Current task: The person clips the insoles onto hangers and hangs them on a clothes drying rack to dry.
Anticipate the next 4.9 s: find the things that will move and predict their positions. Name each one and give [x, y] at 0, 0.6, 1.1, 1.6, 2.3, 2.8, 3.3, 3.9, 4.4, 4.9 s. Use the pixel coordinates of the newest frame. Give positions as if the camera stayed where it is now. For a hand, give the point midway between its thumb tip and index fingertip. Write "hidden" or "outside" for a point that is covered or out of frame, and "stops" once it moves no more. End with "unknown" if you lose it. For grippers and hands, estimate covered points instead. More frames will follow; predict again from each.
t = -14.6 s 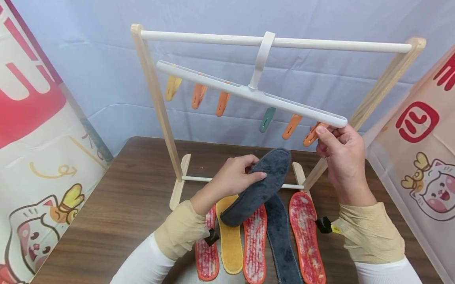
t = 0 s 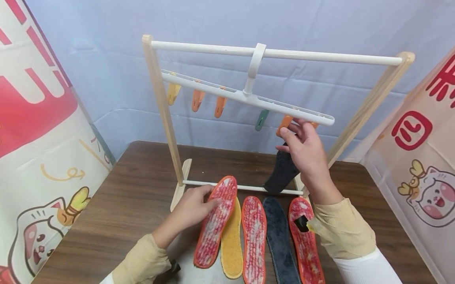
red and white patterned insole: [216, 222] [228, 213] [237, 205] [246, 202] [252, 197] [256, 190] [258, 187] [262, 184] [264, 182] [264, 179]
left hand: [225, 198] [238, 190] [248, 183] [255, 180] [260, 176] [263, 171] [267, 168] [270, 166] [271, 165] [272, 163]

